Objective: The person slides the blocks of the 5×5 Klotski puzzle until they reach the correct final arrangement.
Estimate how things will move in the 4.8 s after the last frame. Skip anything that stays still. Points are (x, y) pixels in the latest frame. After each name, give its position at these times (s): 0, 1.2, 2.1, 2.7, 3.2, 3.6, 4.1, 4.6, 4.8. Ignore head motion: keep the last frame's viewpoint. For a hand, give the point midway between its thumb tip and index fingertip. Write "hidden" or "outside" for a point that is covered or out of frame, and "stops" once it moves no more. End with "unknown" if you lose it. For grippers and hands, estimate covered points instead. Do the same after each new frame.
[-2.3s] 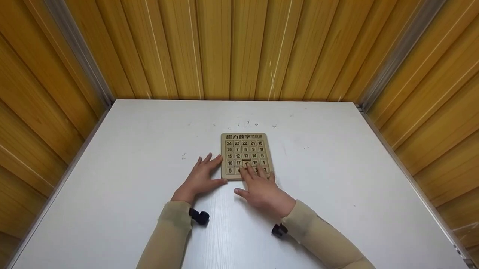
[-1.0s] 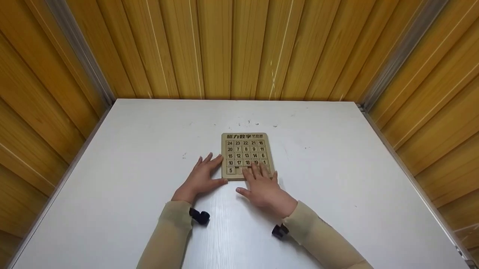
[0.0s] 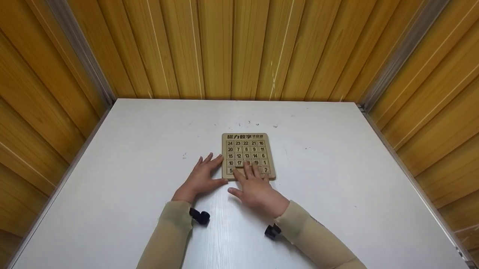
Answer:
right hand: (235, 180) (241, 179) (234, 171) (235, 178) (235, 162) (234, 163) (233, 169) (235, 165) (234, 158)

